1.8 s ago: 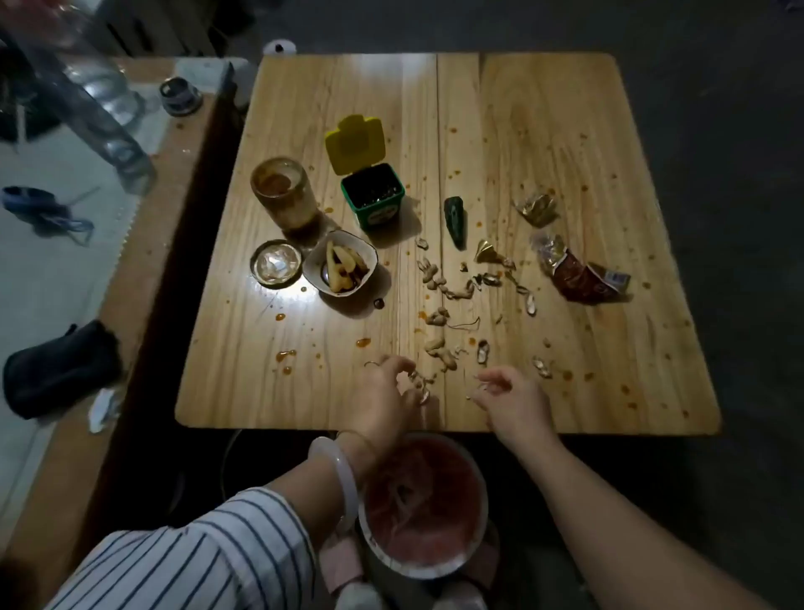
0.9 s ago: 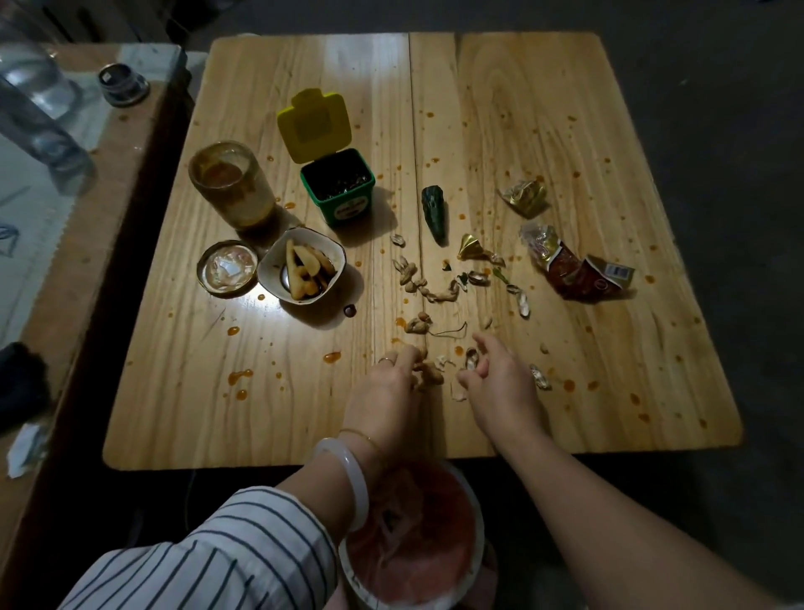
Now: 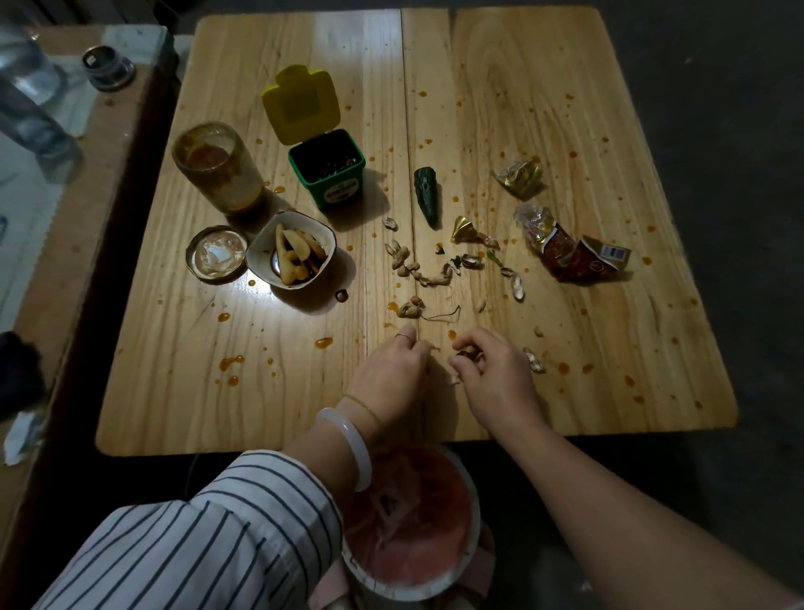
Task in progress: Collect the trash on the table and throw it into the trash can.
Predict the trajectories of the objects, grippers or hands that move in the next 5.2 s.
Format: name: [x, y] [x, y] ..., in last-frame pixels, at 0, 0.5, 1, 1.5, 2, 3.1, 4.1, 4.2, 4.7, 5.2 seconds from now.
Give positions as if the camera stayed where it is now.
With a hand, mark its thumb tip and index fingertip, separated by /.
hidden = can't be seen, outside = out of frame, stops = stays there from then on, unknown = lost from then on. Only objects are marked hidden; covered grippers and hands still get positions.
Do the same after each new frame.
handful of peanut shells: [420, 367] [405, 382] [400, 437] [394, 500] hidden hidden hidden hidden hidden hidden
small cluster of peanut shells: [411, 308] [411, 308] [411, 308] [411, 308] [411, 308] [413, 305] [417, 338] [410, 341] hidden hidden
split peanut shell: [471, 353] [476, 375] hidden hidden hidden hidden hidden hidden hidden hidden
split peanut shell: [534, 361] [534, 361] [534, 361] [534, 361] [534, 361] hidden [536, 325] [530, 326] [449, 485] hidden
left hand: [428, 356]/[429, 345] [410, 379]/[413, 365] [411, 387]/[410, 379] [411, 501]/[407, 482] [405, 428]/[400, 421] [412, 300]/[414, 287] [425, 332]/[422, 322] [423, 336]/[420, 328] [400, 485]/[396, 484] [389, 511]/[383, 515]
right hand: [452, 355]/[451, 349] [458, 374]/[456, 369] [448, 378]/[448, 383] [423, 472]/[425, 483] [412, 477]/[433, 482] [485, 338]/[478, 340] [541, 326]/[536, 329] [526, 327]/[523, 333] [427, 471]/[426, 480] [416, 514]/[430, 520]

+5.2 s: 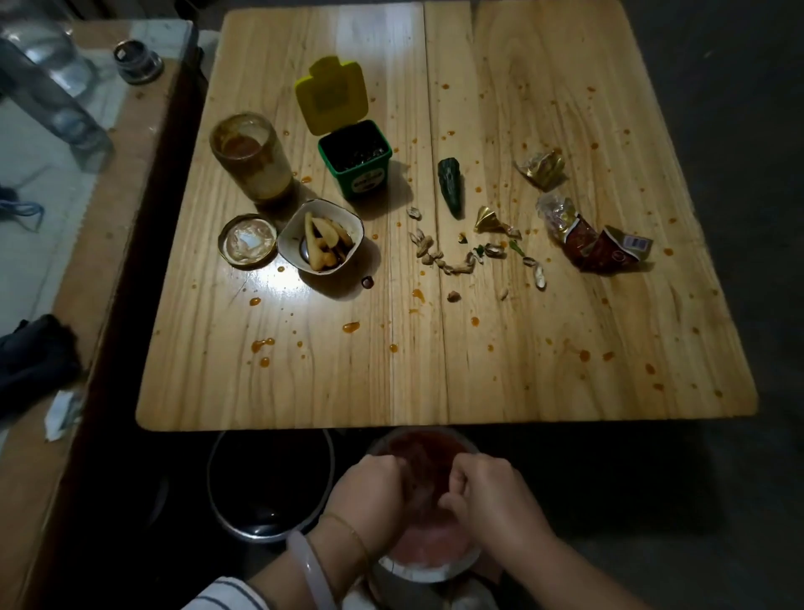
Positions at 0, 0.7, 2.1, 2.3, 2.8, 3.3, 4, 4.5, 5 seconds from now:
bunch of peanut shells: [437, 257] [437, 257] [444, 283] [445, 312] [412, 336] [417, 321] [414, 386] hidden hidden
left hand: [415, 485]/[408, 490] [410, 287]/[410, 265] [439, 275]/[440, 270] [444, 310]/[444, 299] [413, 332]/[413, 324] [416, 319]/[417, 310] [411, 386]/[412, 378] [420, 464]/[420, 455] [426, 445]/[432, 439]
right hand: [440, 489]/[454, 494] [449, 294]/[449, 278] [456, 277]/[458, 249] [461, 277]/[466, 248] [487, 256]/[484, 248] [461, 272]/[464, 266] [445, 361]/[447, 352] [445, 498]/[437, 477] [445, 442]/[458, 446]

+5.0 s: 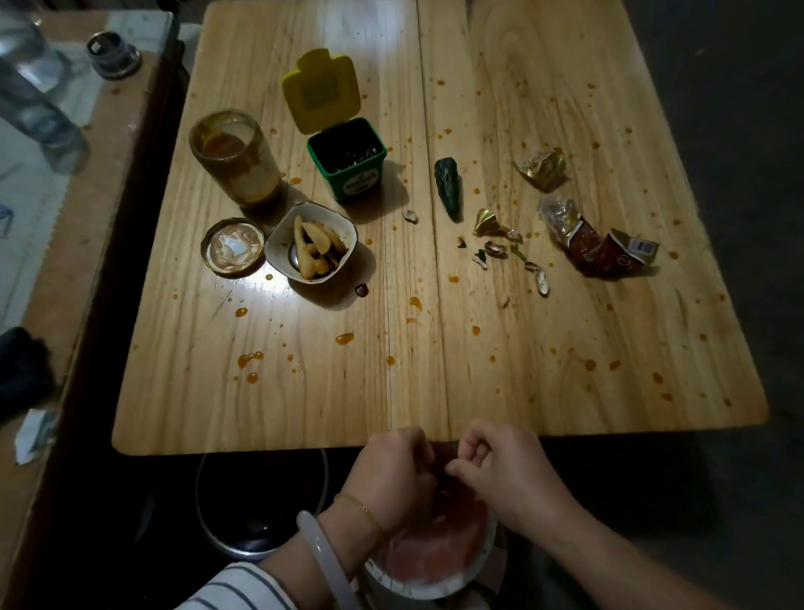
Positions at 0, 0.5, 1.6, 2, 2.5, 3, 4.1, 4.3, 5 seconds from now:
peanut shell and green stem scraps: [541, 282] [541, 282] [522, 268] [517, 293] [509, 331] [476, 505] hidden hidden hidden
peanut shell and green peel scraps: [492, 250] [492, 250] [490, 262] [470, 270] [457, 334] [440, 485] hidden hidden hidden
left hand: [427, 465]/[434, 459] [455, 306]/[458, 286] [492, 254]/[488, 255] [473, 267]/[475, 263] [467, 340]/[472, 335] [437, 485]/[434, 491] [467, 321]/[477, 303] [450, 240]/[442, 204] [464, 227]/[460, 224]
right hand: [447, 462]/[462, 467] [512, 298]/[539, 265] [516, 268]/[520, 269] [525, 251]/[525, 246] [493, 336]/[499, 333] [456, 505]/[457, 510] [496, 302]/[496, 276] [487, 237]/[507, 201] [491, 222]/[492, 224]

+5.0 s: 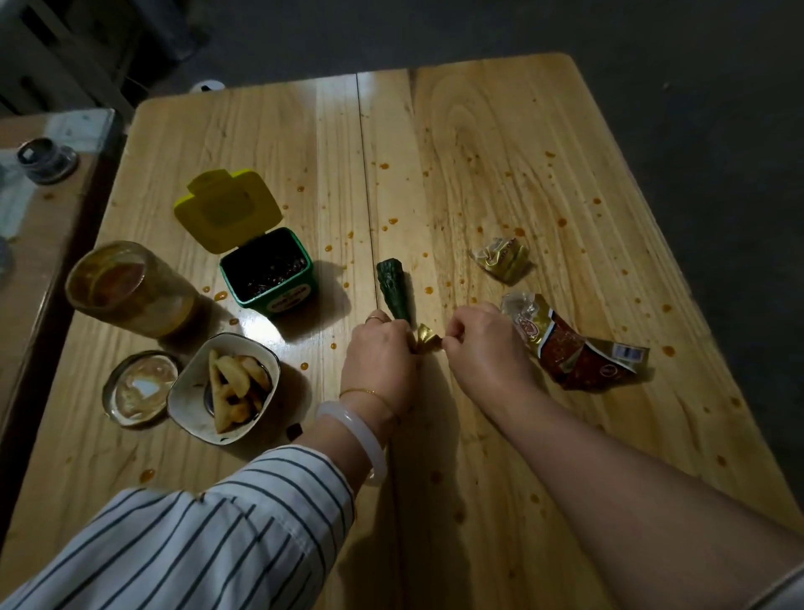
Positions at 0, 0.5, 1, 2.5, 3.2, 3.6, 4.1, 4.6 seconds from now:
green cucumber end: [393, 288] [393, 288] [397, 287] outside hidden hidden hidden hidden
red ice cream cone wrapper: [573, 352] [573, 352] [573, 352] [573, 352] [573, 352] [573, 352] [573, 352] [555, 335]
small gold foil cone tip: [426, 337] [433, 351] [441, 343] outside hidden hidden hidden hidden
left hand: [415, 340]/[411, 334] [369, 284]/[378, 285] [400, 303]/[379, 282] outside outside outside [480, 424]/[486, 390] [500, 304]/[514, 265]
right hand: [446, 331]/[447, 334] [456, 324]/[449, 331] [421, 344]/[429, 314] outside outside outside [558, 413]/[551, 381] [546, 359]/[554, 316]

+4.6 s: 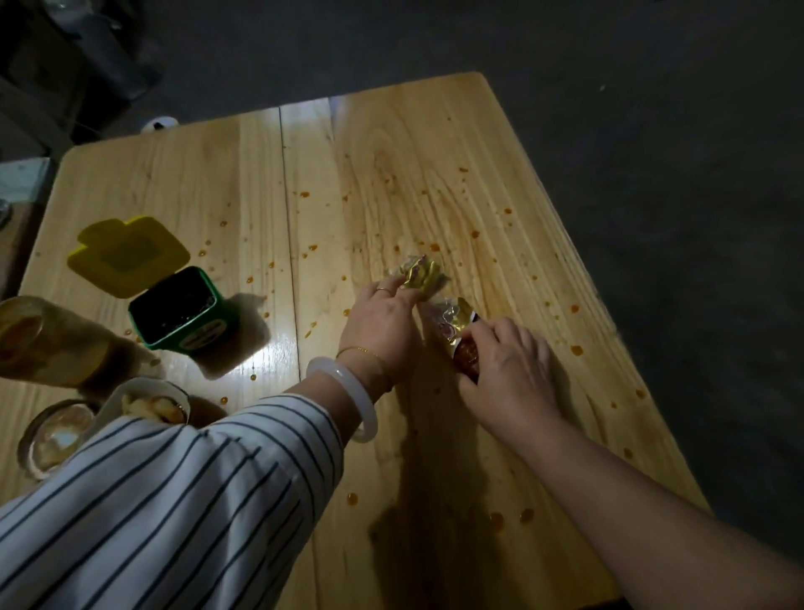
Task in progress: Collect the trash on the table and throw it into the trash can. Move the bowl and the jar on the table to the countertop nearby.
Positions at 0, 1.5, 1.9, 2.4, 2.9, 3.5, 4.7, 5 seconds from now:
white bowl of pickled vegetable strips: [143, 407] [143, 407] [143, 407] [143, 407] [143, 407] [143, 407] [148, 424] [156, 424]
red ice cream cone wrapper: [464, 345] [459, 366] [416, 531] outside hidden hidden hidden hidden
crumpled gold foil wrapper: [421, 273] [404, 372] [311, 596] outside hidden hidden hidden hidden
left hand: [409, 320]/[421, 280] [403, 369]/[403, 363] [329, 579]/[315, 587] outside outside outside outside outside
right hand: [456, 369]/[462, 327] [460, 352]/[457, 355] [410, 504]/[401, 505] outside outside outside [132, 470]/[165, 474] [148, 450]/[196, 433]

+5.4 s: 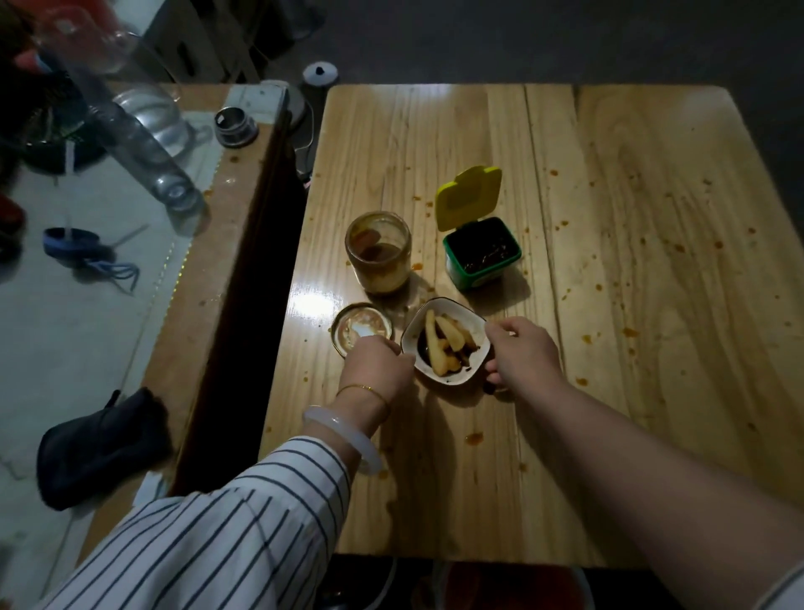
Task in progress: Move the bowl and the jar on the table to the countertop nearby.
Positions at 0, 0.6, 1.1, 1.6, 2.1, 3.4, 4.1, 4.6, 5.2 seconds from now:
white bowl of pickled vegetable strips: [445, 342] [447, 343] [286, 355] [117, 351] [120, 347] [112, 341] stops
gold metal jar lid: [362, 328] [362, 328] [362, 328] [362, 328] [362, 328] [362, 328] [362, 328] [371, 336] [390, 207]
left hand: [411, 352]/[413, 359] [405, 343]/[405, 347] [246, 361]/[241, 365] [80, 380]/[79, 376] [74, 383]/[98, 376] [64, 358]/[67, 342] [313, 304]/[308, 253] [365, 292]/[341, 231] [394, 288]/[363, 226]
right hand: [494, 321]/[490, 321] [488, 321]/[481, 325] [329, 334]/[322, 340] [169, 329]/[159, 341] [158, 323]/[159, 324] [151, 333]/[152, 306] [337, 336]/[388, 294] [338, 348]/[389, 294] [354, 221]/[414, 182]

